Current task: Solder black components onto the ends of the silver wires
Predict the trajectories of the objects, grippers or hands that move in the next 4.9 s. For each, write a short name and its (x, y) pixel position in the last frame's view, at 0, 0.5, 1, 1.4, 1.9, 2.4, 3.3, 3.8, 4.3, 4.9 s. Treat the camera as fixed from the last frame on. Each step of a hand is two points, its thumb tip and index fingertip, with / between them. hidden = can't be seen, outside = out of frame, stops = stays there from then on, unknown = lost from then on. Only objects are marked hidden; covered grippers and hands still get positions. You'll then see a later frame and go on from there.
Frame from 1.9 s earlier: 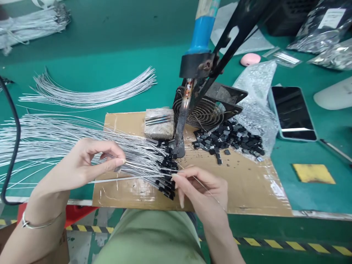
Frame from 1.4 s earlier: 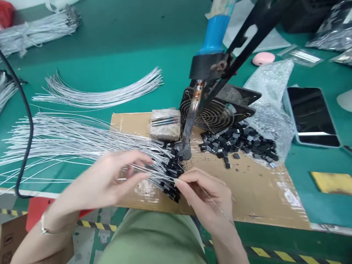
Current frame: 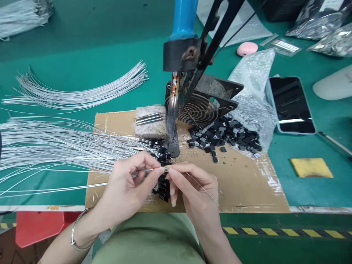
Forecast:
thin solder wire: (202, 188) (205, 187) (201, 188) (202, 187) (197, 189) (198, 190) (202, 188) (201, 189) (199, 192) (250, 201)
left hand: (162, 167)/(159, 176) (163, 171)/(159, 182) (162, 170)/(159, 181) (160, 170)/(158, 179) (159, 167)/(158, 175) (159, 170)/(160, 177) (161, 169)/(162, 177) (160, 169)/(162, 177) (161, 168)/(162, 176) (158, 164)/(158, 169)
right hand: (170, 171)/(166, 171) (171, 174)/(167, 178) (172, 173)/(167, 175) (171, 169)/(167, 173) (172, 171)/(166, 168) (170, 172)/(166, 172) (173, 171)/(169, 174) (174, 170)/(169, 174) (172, 170)/(168, 172) (220, 155)/(220, 157)

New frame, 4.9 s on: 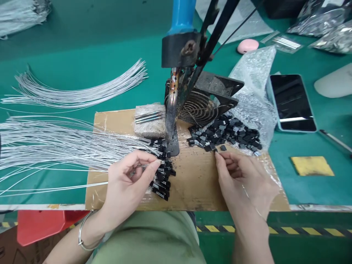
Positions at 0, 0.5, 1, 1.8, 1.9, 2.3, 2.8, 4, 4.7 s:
pair of silver wires: (83, 186) (83, 186) (86, 184) (89, 183) (88, 183) (89, 181) stops
thin solder wire: (250, 199) (265, 192) (215, 182) (205, 182) (205, 184) (199, 180) (201, 182) stops
small black component: (216, 155) (219, 162) (177, 162) (171, 161) (172, 163) (169, 155) (170, 147) (170, 144) (169, 144)
left hand: (157, 163)/(157, 168) (156, 163)/(156, 169) (161, 164)/(162, 170) (165, 162)/(166, 170) (164, 162)/(165, 170) (163, 156)/(163, 163) (165, 149)/(163, 153) (165, 145)/(164, 149) (164, 146)/(162, 149)
right hand: (219, 153)/(219, 156) (219, 155)/(223, 157) (180, 159)/(178, 157) (173, 160)/(170, 160) (182, 159)/(170, 159) (195, 164)/(191, 172) (183, 163)/(186, 172) (182, 159)/(186, 169) (181, 159)/(184, 169)

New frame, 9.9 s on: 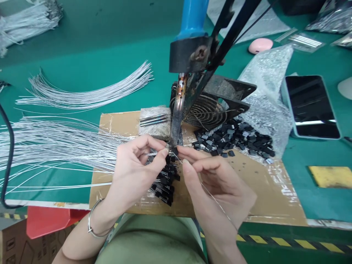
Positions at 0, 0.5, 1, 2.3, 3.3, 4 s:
thin solder wire: (209, 192) (208, 193) (207, 193) (205, 198) stops

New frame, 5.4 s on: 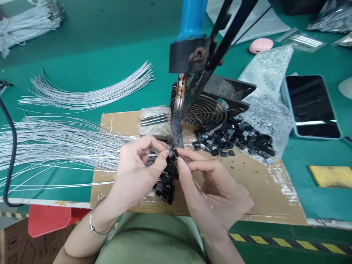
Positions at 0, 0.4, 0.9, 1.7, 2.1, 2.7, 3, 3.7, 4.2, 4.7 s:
pair of silver wires: (91, 183) (91, 184) (94, 185) (95, 183) (95, 183) (95, 182) (98, 181) stops
thin solder wire: (204, 195) (224, 198) (203, 200) (202, 201) (202, 200) (217, 201) (212, 191) (207, 187) stops
small black component: (174, 153) (171, 164) (173, 173) (172, 172) (172, 172) (173, 162) (174, 157) (175, 149) stops
left hand: (170, 152)/(168, 158) (161, 164)/(158, 169) (161, 169)/(158, 176) (159, 170)/(159, 176) (159, 170)/(158, 176) (162, 164)/(159, 170) (165, 155)/(161, 161) (167, 151)/(166, 155) stops
right hand: (178, 164)/(181, 172) (199, 161)/(189, 167) (176, 171)/(175, 185) (173, 169)/(172, 181) (174, 170)/(172, 181) (199, 164)/(180, 161) (197, 163)/(194, 176) (183, 160)/(187, 170) stops

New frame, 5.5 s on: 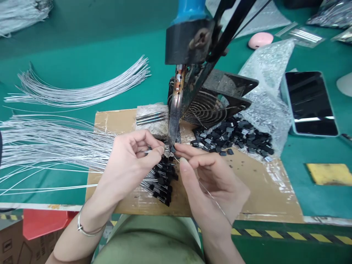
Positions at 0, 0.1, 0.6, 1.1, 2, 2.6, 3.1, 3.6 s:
thin solder wire: (207, 191) (207, 191) (208, 192) (208, 192) (207, 192) (207, 191) (202, 200) (199, 201)
small black component: (173, 150) (173, 150) (173, 150) (173, 150) (173, 150) (172, 150) (169, 167) (168, 171)
left hand: (166, 153)/(162, 156) (166, 153)/(162, 156) (167, 153)/(163, 155) (167, 154)/(163, 155) (167, 152)/(162, 156) (168, 152)/(162, 156) (159, 166)/(156, 175) (158, 170)/(158, 178)
right hand: (180, 161)/(184, 172) (180, 162)/(184, 172) (181, 164)/(184, 173) (180, 162)/(183, 171) (180, 162)/(183, 171) (179, 161)/(183, 171) (173, 167)/(169, 171) (172, 170)/(169, 176)

